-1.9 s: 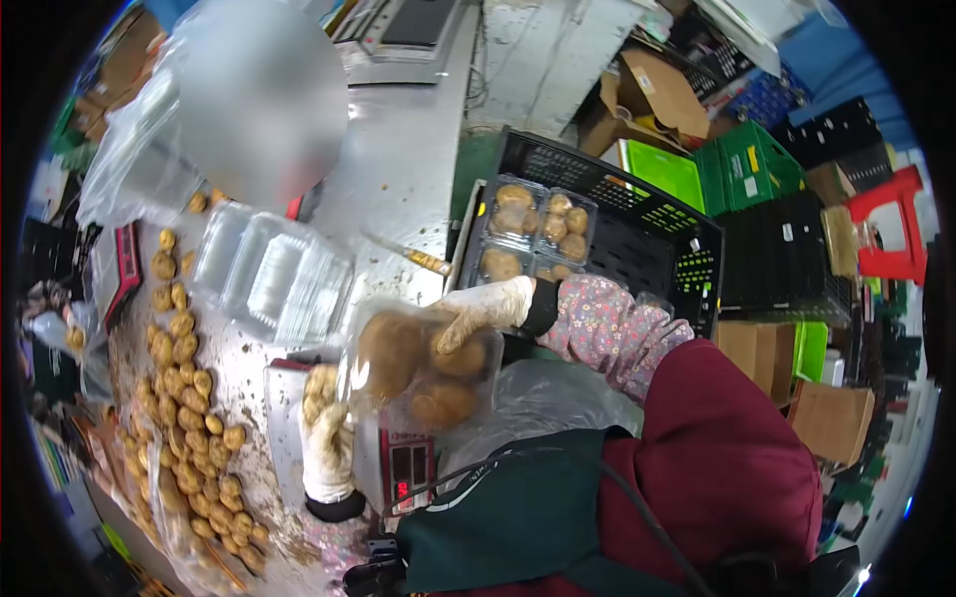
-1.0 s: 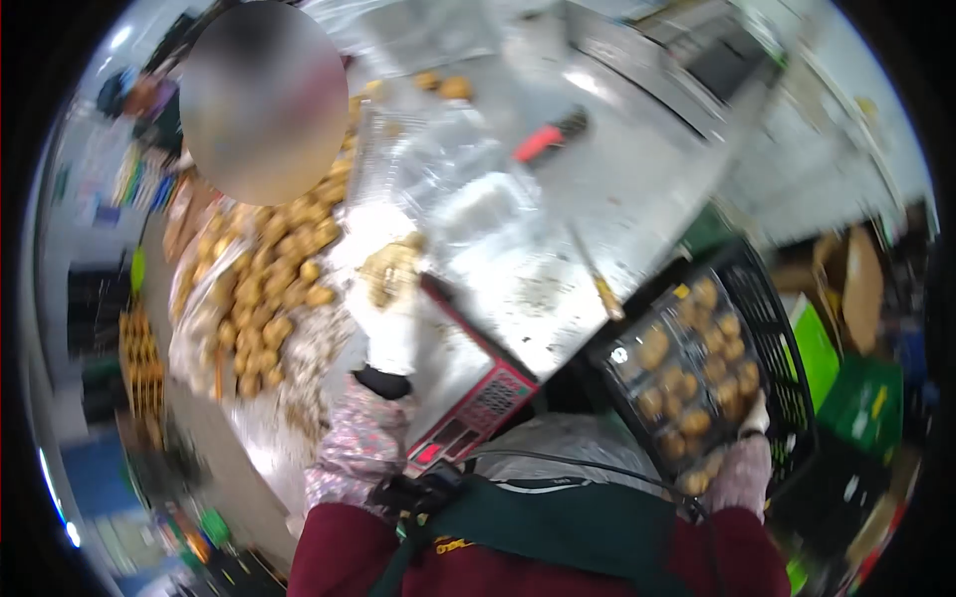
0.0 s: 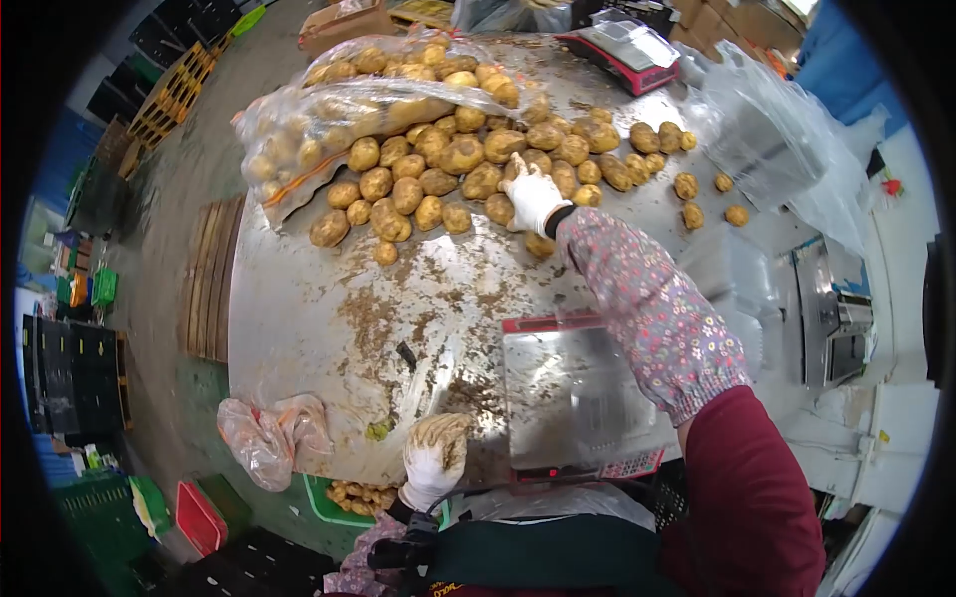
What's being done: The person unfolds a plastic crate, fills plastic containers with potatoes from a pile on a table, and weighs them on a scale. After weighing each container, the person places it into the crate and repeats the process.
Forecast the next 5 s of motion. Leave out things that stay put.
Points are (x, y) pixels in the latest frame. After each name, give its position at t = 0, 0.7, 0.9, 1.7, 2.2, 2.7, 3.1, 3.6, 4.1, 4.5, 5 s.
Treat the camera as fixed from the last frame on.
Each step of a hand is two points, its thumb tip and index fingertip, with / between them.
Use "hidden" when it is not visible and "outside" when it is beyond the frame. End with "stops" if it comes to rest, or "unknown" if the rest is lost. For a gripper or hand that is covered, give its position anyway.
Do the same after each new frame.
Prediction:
round brown potato: hidden (523, 211) (598, 209) (713, 341) (746, 383) (750, 385) (729, 380) (704, 437) (668, 415) stops
oblong brown potato: hidden hidden (561, 251) (655, 352) (681, 378) (681, 378) (662, 378) (657, 407) (629, 422) stops
yellow potato: hidden (427, 211) (429, 211) (410, 331) (618, 413) (610, 409) (610, 409) (610, 409) (590, 379) (601, 395) (601, 395)
small brown potato: (456, 218) (452, 217) (461, 220) (462, 337) (628, 463) (625, 459) (606, 439) (612, 448) stops
left hand: (464, 439)/(468, 423) (457, 225)/(439, 201) (479, 227)/(452, 200) (382, 335)/(425, 310) (624, 472)/(640, 438) (540, 359)/(553, 355) (592, 467)/(605, 452) (424, 367)/(407, 345) (641, 432)/(644, 415) (506, 372)/(490, 347) (503, 361)/(499, 345)
right hand: (516, 218)/(509, 187) (513, 195)/(512, 218) (615, 175)/(570, 197) (740, 314)/(682, 332) (775, 359)/(727, 361) (781, 370)/(725, 357) (760, 359)/(703, 350) (718, 444)/(676, 403) (629, 486)/(638, 415) (649, 441)/(669, 397) (699, 413)/(703, 398)

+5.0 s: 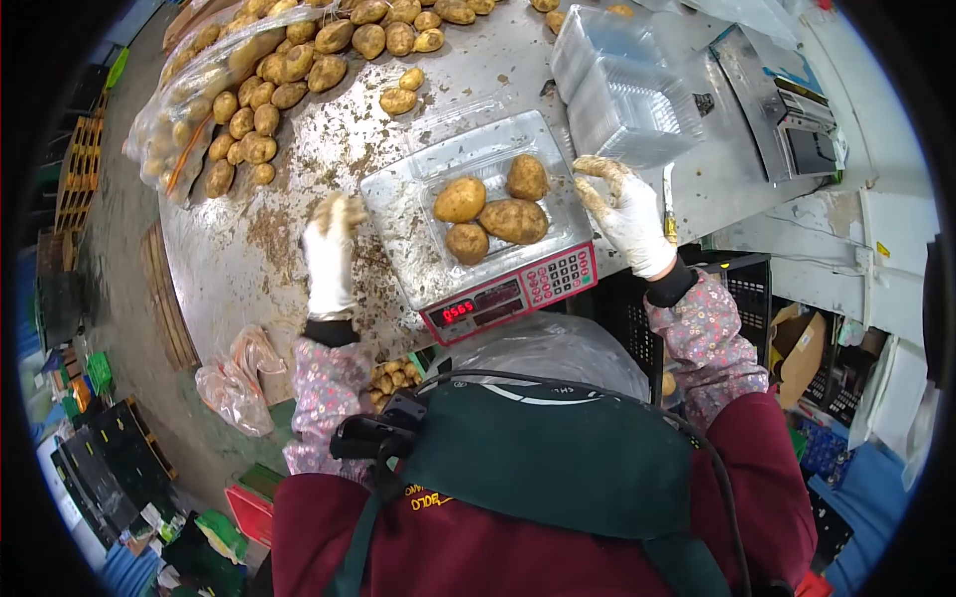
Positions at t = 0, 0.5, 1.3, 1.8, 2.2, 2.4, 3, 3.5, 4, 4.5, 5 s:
clear plastic clamshell container: (493, 206) (491, 210) (565, 213) (730, 359) (713, 415) (702, 417) hidden hidden hidden hidden hidden
clear plastic clamshell container: hidden hidden (684, 118) (648, 114) (639, 108) (661, 110) (478, 198) (477, 206) stops
round brown potato: (526, 178) (526, 178) (614, 219) hidden hidden hidden hidden hidden hidden hidden hidden
oblong brown potato: (512, 221) (512, 221) (557, 243) hidden hidden hidden hidden hidden hidden hidden hidden
yellow potato: (460, 199) (460, 199) (541, 166) hidden hidden hidden hidden hidden hidden hidden hidden
small brown potato: (468, 243) (468, 243) (529, 200) hidden hidden hidden hidden hidden hidden hidden hidden
large oval potato: hidden hidden hidden hidden hidden hidden (255, 148) (255, 148) (250, 142) (280, 167) (251, 213)
small oval potato: (397, 100) (397, 100) (397, 100) (397, 100) (397, 100) (397, 100) (397, 100) (387, 104) (401, 82) (386, 115) (367, 112)
oval brown potato: hidden hidden hidden hidden hidden hidden hidden hidden (257, 120) (257, 120) (308, 116)
left hand: (340, 199)/(346, 191) (451, 249)/(419, 221) (455, 198)/(463, 166) (638, 126)/(633, 117) (634, 113)/(633, 104) (651, 86)/(653, 75) (487, 283)/(485, 257) (335, 300)/(327, 284) (268, 128)/(240, 125) (290, 150)/(284, 143) (218, 225)/(238, 191)
right hand: (584, 183)/(585, 165) (607, 200)/(594, 203) (652, 234)/(635, 225) (725, 386)/(722, 377) (711, 432)/(703, 429) (707, 420)/(699, 426) (704, 141)/(701, 125) (385, 118)/(383, 103) (360, 73)/(374, 89) (343, 109)/(344, 107) (314, 125)/(299, 105)

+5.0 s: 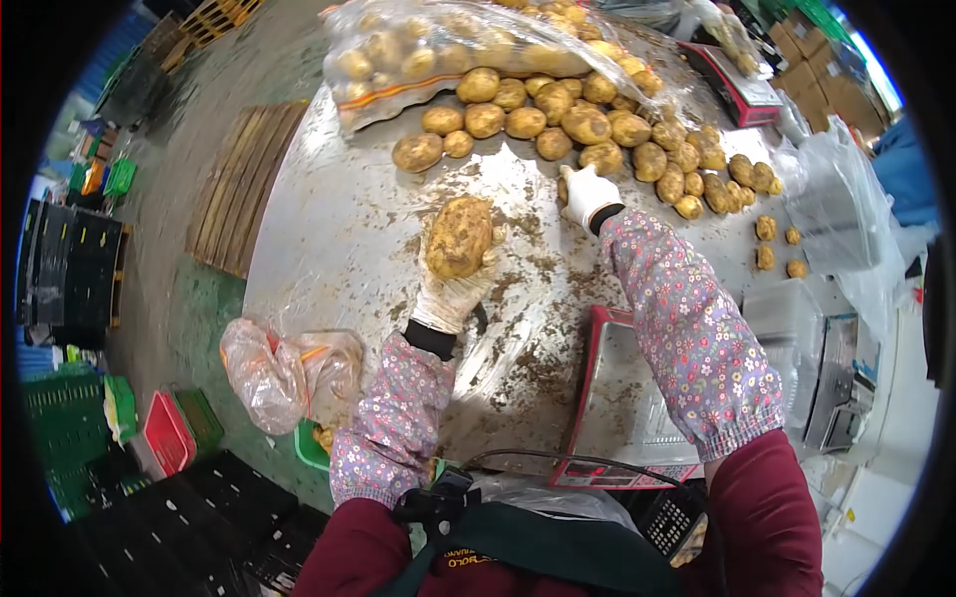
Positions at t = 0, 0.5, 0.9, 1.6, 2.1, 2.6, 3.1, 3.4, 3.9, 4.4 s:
clear plastic clamshell container: (665, 418) (665, 418) (665, 418) (665, 418) (665, 418) (676, 405) (688, 406) (715, 429) (741, 501) (722, 475)
large oval potato: (459, 237) (475, 290) (625, 408) (667, 417) (667, 417) (663, 411) (676, 409) (724, 415) hidden hidden
small oval potato: (658, 264) (658, 258) (733, 438) (699, 434) (699, 434) (697, 430) (703, 438) (713, 472) hidden hidden
oval brown potato: (569, 188) (629, 211) (736, 391) (705, 400) (705, 400) (701, 395) (713, 402) (734, 443) hidden hidden
left hand: (425, 224)/(475, 209) (467, 295)/(489, 263) (653, 414)/(660, 374) (566, 380)/(570, 353) (638, 347)/(631, 335) (632, 448)/(626, 426) (649, 430)/(649, 421) (698, 410)/(705, 393) (774, 508)/(779, 500) (733, 461)/(729, 448)
right hand: (570, 203)/(566, 168) (623, 225)/(613, 202) (746, 403)/(740, 374) (752, 452)/(766, 436) (733, 453)/(744, 438) (718, 451)/(710, 440) (712, 460)/(702, 457) (758, 474)/(739, 469) (731, 532)/(735, 517) (751, 482)/(750, 486)

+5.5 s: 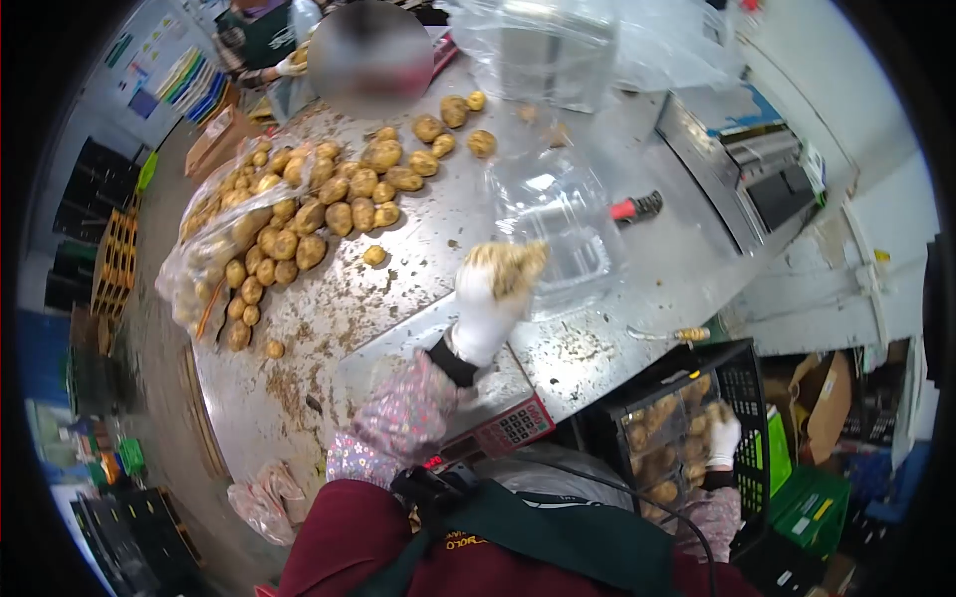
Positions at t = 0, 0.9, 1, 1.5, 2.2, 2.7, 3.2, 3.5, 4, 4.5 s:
clear plastic clamshell container: (550, 227) (443, 377) stops
long brown potato: hidden (404, 174) (401, 174) (380, 164) (463, 221) (435, 354) (423, 415) stops
round yellow potato: hidden hidden hidden (408, 201) (477, 268) (456, 342) (452, 359) (450, 369) stops
brown potato: hidden hidden hidden hidden (339, 252) (299, 439) (326, 528) hidden hidden hidden
large brown potato: hidden (238, 335) (238, 335) (238, 335) (238, 335) (238, 335) (238, 335) (238, 335) (240, 341) (245, 395)
left hand: (534, 269)/(535, 258) (335, 467)/(327, 453) (336, 465)/(328, 451) (342, 265)/(337, 242) (357, 262)/(342, 235) (300, 433)/(297, 426) (336, 523)/(320, 523) (251, 400)/(233, 386) (231, 338)/(237, 333) (223, 407)/(242, 384)
right hand: (707, 408)/(715, 408) (396, 189)/(409, 161) (393, 194)/(409, 161) (375, 142)/(357, 173) (483, 191)/(401, 225) (420, 362)/(413, 353) (425, 429)/(398, 387) (395, 389)/(378, 375) (415, 397)/(397, 387) (383, 418)/(370, 408)

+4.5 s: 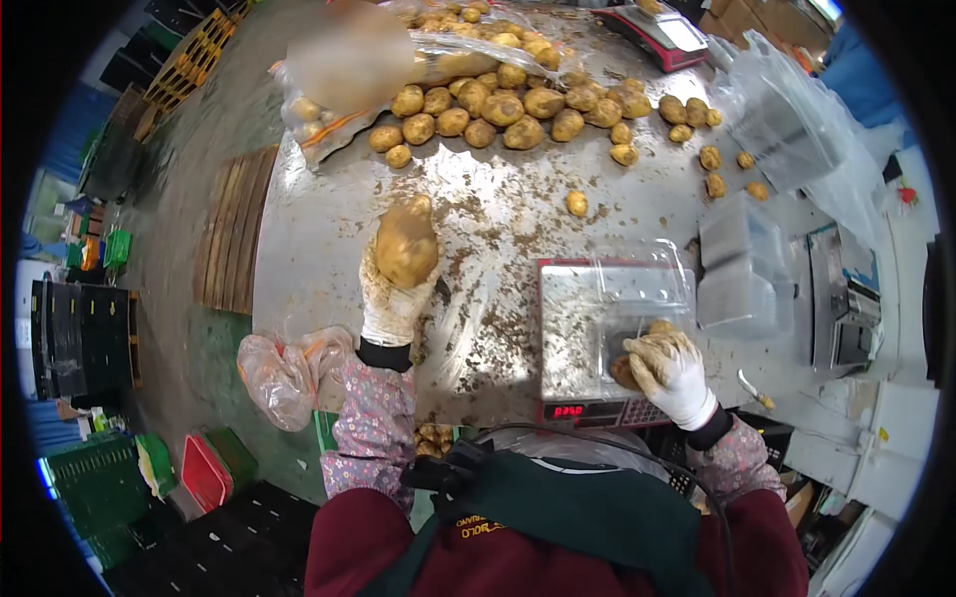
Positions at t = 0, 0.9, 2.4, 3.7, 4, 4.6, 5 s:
clear plastic clamshell container: (645, 343) (645, 343) (641, 349) (662, 361) (662, 361) (664, 346) (676, 338)
long brown potato: (627, 370) (638, 370) (638, 370) (638, 370) (638, 370) (636, 366) (656, 354)
large brown potato: (406, 243) (399, 327) (635, 338) (635, 338) (635, 338) (628, 329) (665, 313)
left hand: (366, 243)/(407, 227) (370, 320)/(397, 304) (600, 342)/(594, 315) (519, 325)/(516, 307) (607, 285)/(619, 275) (596, 381)/(592, 378) (621, 330)/(620, 311)
right hand: (639, 360)/(636, 345) (601, 265)/(601, 246) (679, 371)/(683, 356) (745, 241)/(768, 211) (735, 315)/(728, 307) (687, 384)/(682, 380) (699, 407)/(695, 400)

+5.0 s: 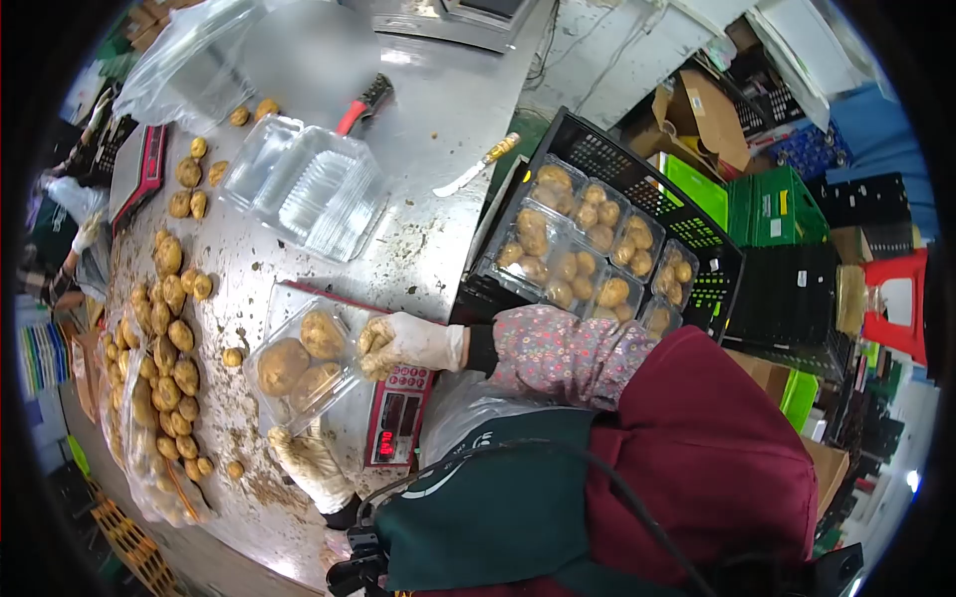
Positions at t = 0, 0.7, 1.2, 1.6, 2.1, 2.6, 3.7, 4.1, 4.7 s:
clear plastic clamshell container: (303, 363) (619, 258) (589, 286) (583, 296) hidden hidden hidden hidden hidden
clear plastic clamshell container: (303, 187) (314, 174) (287, 186) (285, 396) (299, 366) (296, 385) (300, 388) (292, 388) (297, 402)
small round potato: hidden hidden (262, 113) (262, 113) (262, 113) (221, 181) (240, 388) stops
round yellow potato: hidden hidden (216, 175) (216, 175) (216, 175) (211, 193) (219, 285) stops
oval brown potato: hidden hidden (179, 205) (179, 205) (179, 205) (179, 205) (176, 219) (187, 251) (220, 353)
oval brown potato: hidden hidden (187, 172) (187, 172) (187, 172) (187, 172) (187, 190) (195, 221) (209, 321)
left hand: (278, 436)/(277, 412) (346, 207)/(326, 187) (299, 205)/(299, 201) (327, 425)/(316, 419) (328, 403)/(307, 404) (333, 406)/(317, 407) (337, 413)/(319, 407) (323, 401)/(315, 403) (329, 403)/(310, 402)
right hand: (368, 368)/(367, 360) (637, 253)/(623, 242) (605, 274)/(608, 284) (537, 145)/(534, 142) (279, 95)/(288, 76) (232, 189)/(215, 178) (164, 204)/(180, 183) (170, 246)/(186, 228) (188, 307)/(187, 291)

